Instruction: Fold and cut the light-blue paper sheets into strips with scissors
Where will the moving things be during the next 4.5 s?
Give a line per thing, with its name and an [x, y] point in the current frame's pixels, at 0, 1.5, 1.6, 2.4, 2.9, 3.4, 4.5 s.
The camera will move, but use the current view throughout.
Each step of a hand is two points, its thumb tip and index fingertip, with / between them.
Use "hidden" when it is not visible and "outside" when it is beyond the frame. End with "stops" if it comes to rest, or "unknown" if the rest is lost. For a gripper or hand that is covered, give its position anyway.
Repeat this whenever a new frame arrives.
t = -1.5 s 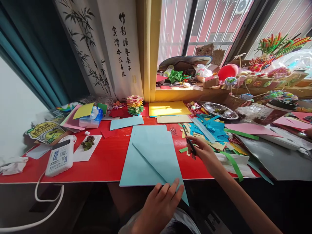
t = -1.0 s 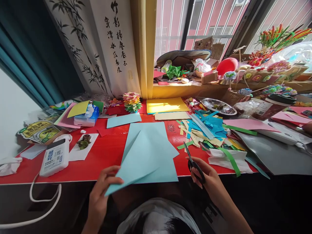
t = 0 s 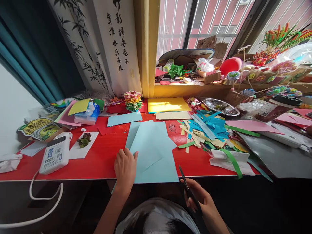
black-handled scissors: [189, 190] [178, 185] [178, 185] [176, 185] stops
diagonally folded light-blue paper sheet: [146, 150] [150, 137] [149, 138] [148, 137] [147, 137] [151, 139] [151, 142]
left hand: [139, 152]/[130, 156] [121, 148]/[121, 149] [121, 148]/[121, 150] [120, 148]/[120, 150] [119, 148]/[120, 150] [122, 150]/[122, 152] [124, 151]/[124, 154]
right hand: [187, 196]/[182, 183] [175, 190]/[165, 179] [175, 191]/[165, 178] [171, 190]/[164, 179] stops

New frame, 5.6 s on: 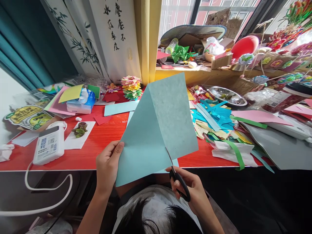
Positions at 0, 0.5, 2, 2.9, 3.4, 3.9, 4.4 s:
diagonally folded light-blue paper sheet: [153, 133] [152, 134] [157, 140] [156, 141] [158, 144] [157, 144] [158, 147]
left hand: [124, 144]/[124, 146] [124, 145]/[123, 147] [128, 149]/[128, 154] [128, 149]/[128, 154] [130, 152]/[129, 158] [130, 151]/[130, 158] [132, 153]/[132, 158]
right hand: [171, 179]/[164, 171] [173, 180]/[165, 171] [175, 180]/[165, 169] [173, 179]/[165, 167] stops

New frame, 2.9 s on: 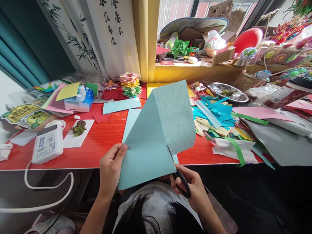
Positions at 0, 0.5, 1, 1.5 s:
diagonally folded light-blue paper sheet: [155, 138] [157, 141] [156, 142] [157, 145]

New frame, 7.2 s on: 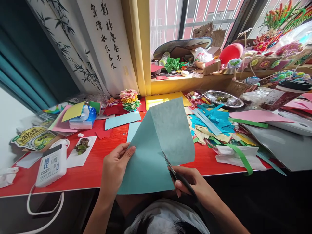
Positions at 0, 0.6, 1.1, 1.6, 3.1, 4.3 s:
diagonally folded light-blue paper sheet: [154, 151] [153, 161] [152, 162] [151, 164] [152, 174] [154, 181]
left hand: [135, 147]/[134, 144] [137, 155]/[136, 153] [136, 156]/[136, 152] [135, 155]/[135, 151] [139, 160]/[140, 161] [144, 164]/[143, 169]
right hand: [172, 181]/[163, 172] [173, 177]/[161, 165] [171, 180]/[160, 172] stops

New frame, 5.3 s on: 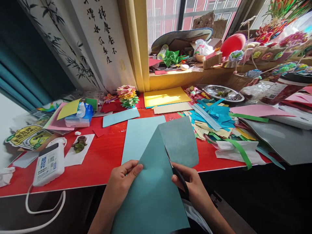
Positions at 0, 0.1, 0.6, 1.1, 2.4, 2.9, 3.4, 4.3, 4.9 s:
black-handled scissors: [175, 172] [176, 172] [176, 172] [174, 171] [172, 169] [172, 169] [170, 167] [168, 162] [164, 144]
diagonally folded light-blue paper sheet: [154, 182] [154, 182] [154, 183] [153, 183] [152, 188] [153, 190] [152, 190] [152, 192] [133, 180]
left hand: [144, 165]/[144, 172] [145, 166]/[144, 172] [144, 168]/[144, 175] [144, 170]/[141, 179] [144, 176]/[145, 180] [144, 177]/[145, 184] [144, 177]/[143, 187] [145, 178]/[142, 190] [125, 163]/[125, 162]
right hand: [168, 176]/[160, 165] [168, 177]/[160, 165] [168, 178]/[160, 165] [166, 174]/[158, 162] [164, 174]/[155, 163] [163, 173]/[155, 162] [160, 172]/[155, 160] [160, 167]/[155, 158] [162, 145]/[157, 142]

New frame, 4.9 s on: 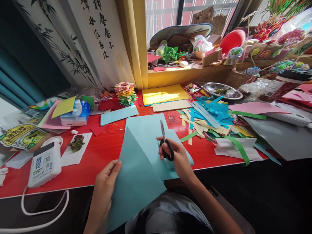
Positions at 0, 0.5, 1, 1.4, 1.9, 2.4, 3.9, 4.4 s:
black-handled scissors: [165, 143] [195, 128] [194, 137] stops
diagonally folded light-blue paper sheet: [134, 179] [133, 177] [135, 177] [136, 178] [136, 179] [144, 172] [142, 175] [145, 171]
left hand: [125, 162]/[125, 161] [123, 158]/[119, 151] [124, 160]/[126, 155] [125, 159]/[126, 156] [125, 160]/[126, 155] [130, 164]/[124, 149] [110, 193]/[104, 180] [114, 171]/[112, 161]
right hand: [163, 144]/[157, 141] [193, 132]/[200, 123] [180, 158]/[176, 147] [170, 187]/[163, 176] [190, 196]/[182, 195] [164, 192]/[154, 188] [174, 173]/[168, 172] [172, 156]/[164, 150]

